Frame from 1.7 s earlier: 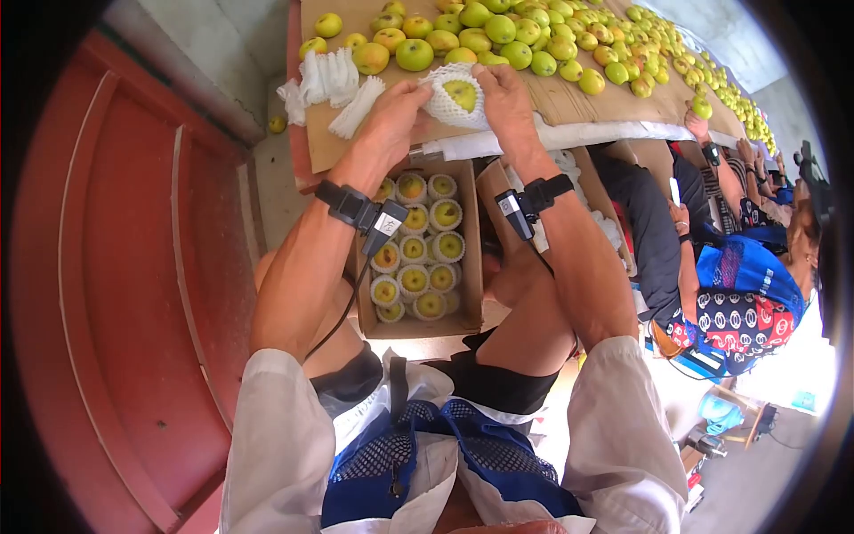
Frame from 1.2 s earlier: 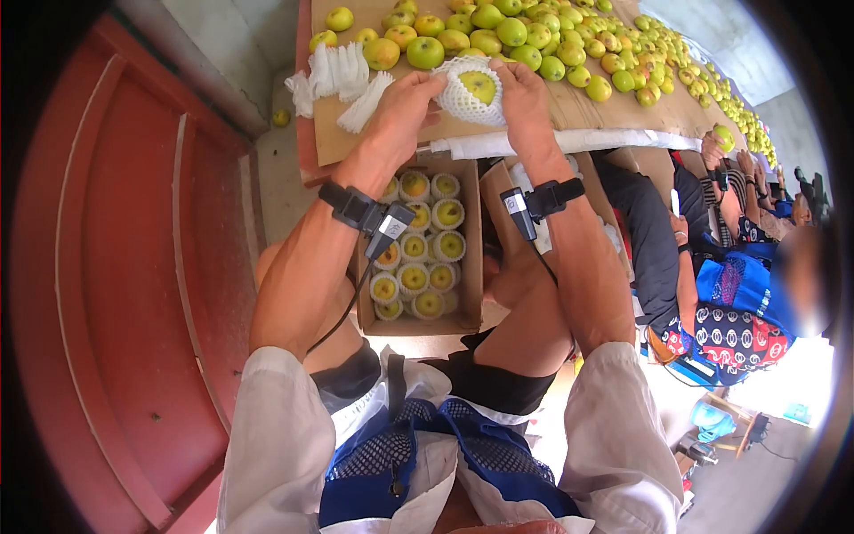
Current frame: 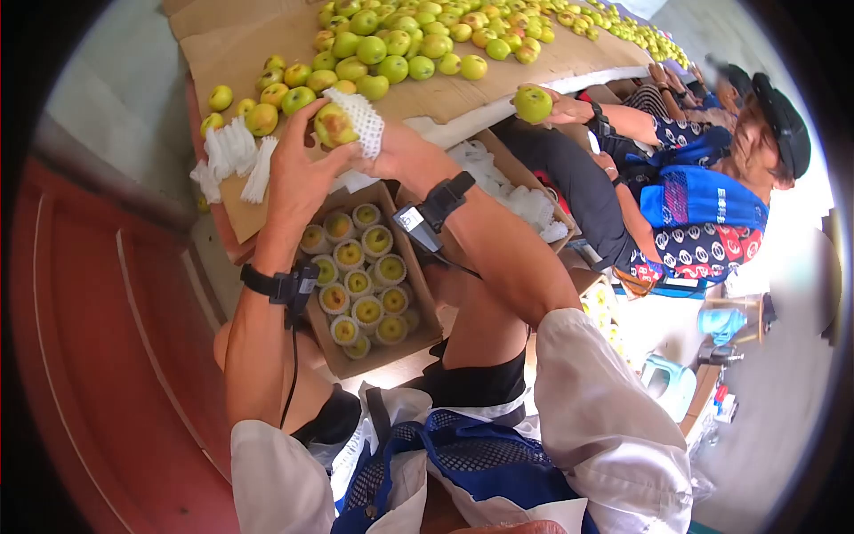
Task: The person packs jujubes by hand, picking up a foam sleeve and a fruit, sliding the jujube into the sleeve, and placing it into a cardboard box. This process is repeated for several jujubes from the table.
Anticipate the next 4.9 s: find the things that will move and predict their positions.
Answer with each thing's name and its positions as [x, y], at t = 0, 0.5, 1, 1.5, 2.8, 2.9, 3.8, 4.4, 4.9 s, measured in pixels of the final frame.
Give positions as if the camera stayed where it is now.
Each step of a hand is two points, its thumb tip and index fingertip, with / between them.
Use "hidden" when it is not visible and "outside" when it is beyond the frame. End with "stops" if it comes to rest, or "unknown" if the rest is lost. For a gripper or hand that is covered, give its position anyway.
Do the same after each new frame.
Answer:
yellow-green jujube with brown patch: [335, 125] [322, 125] [325, 114] [326, 117] [316, 132] [316, 132] [315, 135] [314, 144] [303, 141]
white foam net sleeve: [358, 123] [375, 116] [355, 122] stops
large green jujube: [532, 104] [532, 104] [532, 104] [532, 104] [546, 105] [544, 104] [476, 62] [239, 47] [234, 69]
left hand: [353, 146]/[328, 102] [336, 139]/[311, 106] [334, 123]/[315, 100] [342, 130]/[313, 101] [328, 147]/[306, 116] [328, 147]/[306, 116] [326, 149]/[302, 118] [318, 165]/[301, 131] [302, 163]/[291, 135]
right hand: [349, 111]/[328, 112] [388, 100]/[381, 102] [363, 102]/[368, 106] [367, 108]/[376, 107] [535, 109]/[571, 104] [526, 106]/[558, 102] [517, 50]/[464, 51] [224, 50]/[235, 47] [232, 83]/[234, 56]

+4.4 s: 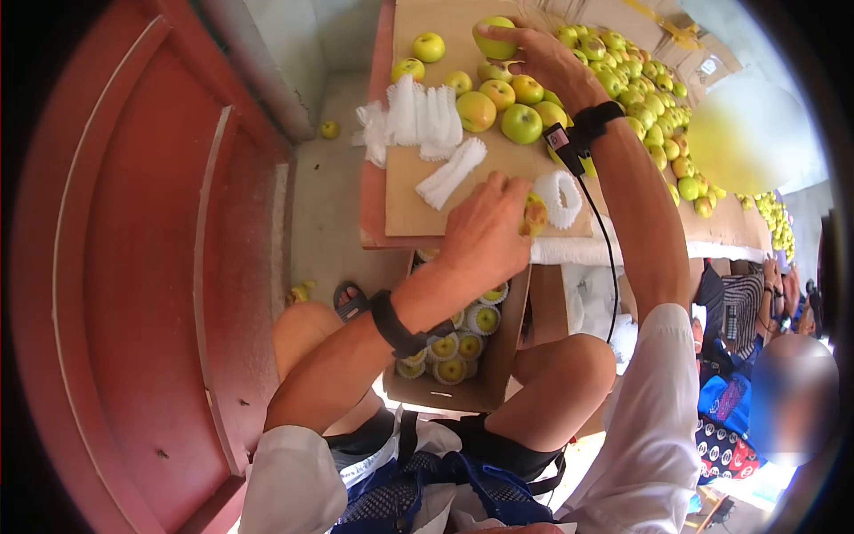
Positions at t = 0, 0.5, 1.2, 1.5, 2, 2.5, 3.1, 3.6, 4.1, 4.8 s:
yellow-green jujube with brown patch: [531, 214] [514, 198] [506, 206] [506, 231] [515, 211] [557, 232] [551, 168] [581, 206] [558, 192] [491, 198]
large green jujube: [496, 37] [454, 44] [458, 49] stops
left hand: [521, 236]/[526, 190] [509, 223]/[515, 187] [506, 228]/[504, 200] [515, 236]/[505, 192] [531, 219]/[524, 151] [523, 195]/[552, 165] [523, 150]/[533, 119] [565, 217]/[563, 151] [500, 163]/[501, 120] [471, 161]/[473, 137]
right hand: [483, 29]/[485, 30] [446, 57]/[460, 30] [481, 45]/[486, 29] [539, 79]/[536, 65] [559, 215]/[545, 180] [621, 235]/[591, 207] [622, 192]/[614, 178] [599, 190]/[570, 178] [567, 178]/[549, 160] [484, 208]/[503, 166]

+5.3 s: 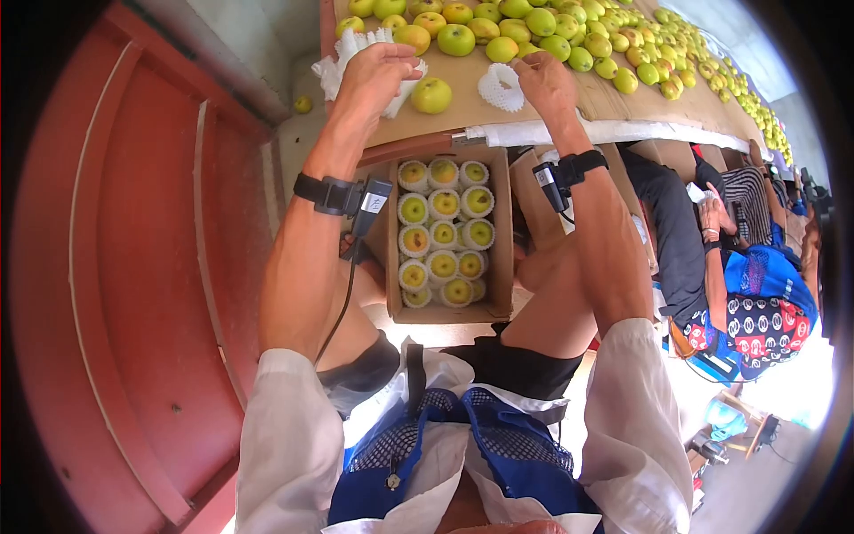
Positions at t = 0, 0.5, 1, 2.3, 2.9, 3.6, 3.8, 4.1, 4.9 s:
white foam net sleeve: [503, 88] [499, 89] [512, 91] [469, 60] [455, 53] [441, 87] [445, 98] [444, 113] [432, 89]
left hand: [408, 64]/[411, 54] [423, 68]/[425, 57] [394, 58]/[401, 48] [426, 55]/[430, 59] [446, 50]/[446, 54] [411, 73]/[435, 62] [417, 88]/[443, 81] [423, 110]/[445, 107] [406, 80]/[410, 82]
right hand: [513, 64]/[530, 65] [508, 77]/[520, 68] [445, 69]/[449, 59] [489, 55]/[489, 53] [479, 54]/[466, 49] [470, 52]/[438, 64] [471, 61]/[443, 70] [466, 80]/[446, 93] [441, 72]/[448, 77]

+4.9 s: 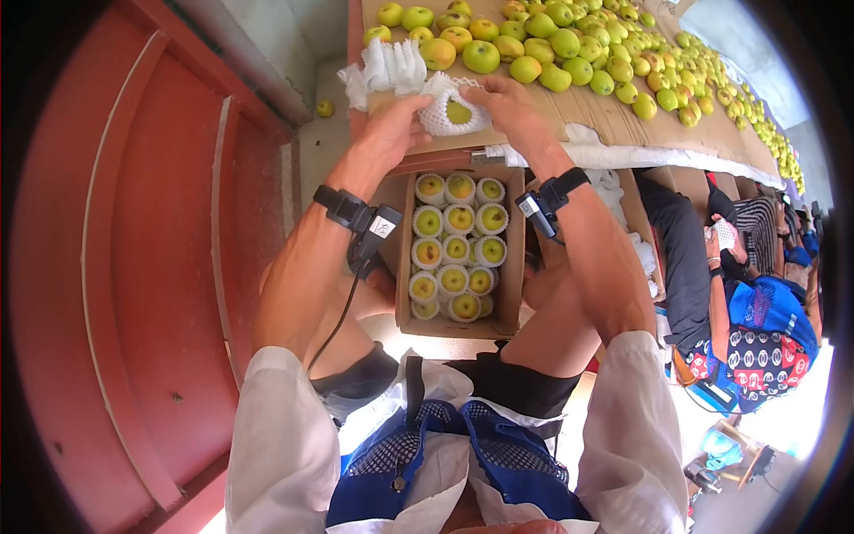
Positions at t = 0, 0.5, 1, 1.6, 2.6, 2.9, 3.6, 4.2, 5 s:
yellow-green jujube with brown patch: [456, 112] [451, 111] [453, 111] [455, 111] [464, 93] [469, 89] [481, 95] [479, 112] [491, 143]
white foam net sleeve: [454, 107] [446, 108] [449, 108] [449, 108] [462, 98] [468, 93] [482, 100] [483, 118] [488, 144]
left hand: [429, 96]/[432, 98] [427, 98]/[429, 107] [428, 103]/[426, 109] [428, 100]/[422, 104] [429, 84]/[442, 84] [437, 86]/[450, 82] [449, 83]/[463, 80] [442, 93]/[456, 90] [471, 102]/[475, 115]
right hand: [464, 91]/[470, 96] [457, 84]/[469, 79] [461, 86]/[473, 83] [464, 83]/[472, 88] [482, 66]/[474, 74] [488, 66]/[482, 68] [533, 70]/[522, 79] [483, 131]/[500, 94] [493, 179]/[504, 121]

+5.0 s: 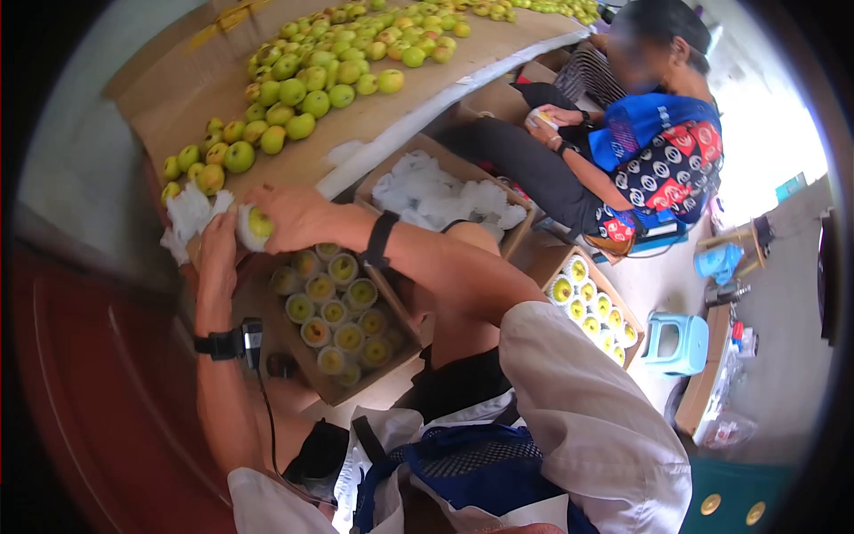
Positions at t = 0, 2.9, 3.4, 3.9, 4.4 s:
yellow-green jujube with brown patch: [259, 223] hidden hidden [323, 251] hidden
white foam net sleeve: [254, 227] hidden hidden [322, 254] hidden

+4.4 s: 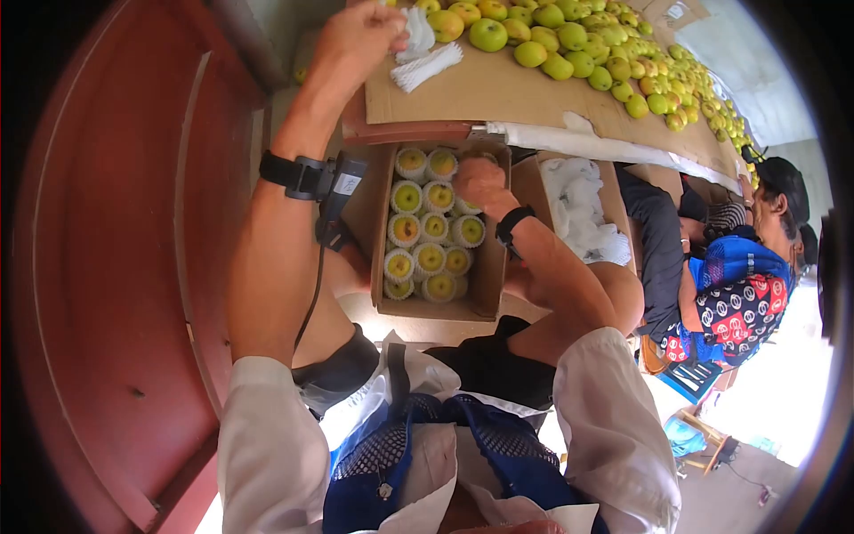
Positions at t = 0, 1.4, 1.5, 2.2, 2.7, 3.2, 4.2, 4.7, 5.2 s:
long white foam net sleeve: [427, 67] [574, 65] [573, 64] [571, 69] [559, 72] [555, 76] [599, 107] [597, 96] [590, 84]
left hand: [400, 20]/[404, 23] [557, 52]/[549, 56] [553, 51]/[546, 55] [541, 59]/[532, 56] [541, 63]/[533, 60] [540, 66]/[530, 62] [568, 58]/[568, 62] [571, 68]/[574, 71] [548, 58]/[553, 52]
right hand: [460, 178]/[463, 180] [561, 68]/[550, 71] [561, 70]/[552, 72] [582, 69]/[591, 53] [567, 82]/[569, 77] [559, 78]/[560, 72] [580, 82]/[564, 79] [592, 81]/[574, 75] [587, 79]/[570, 68]

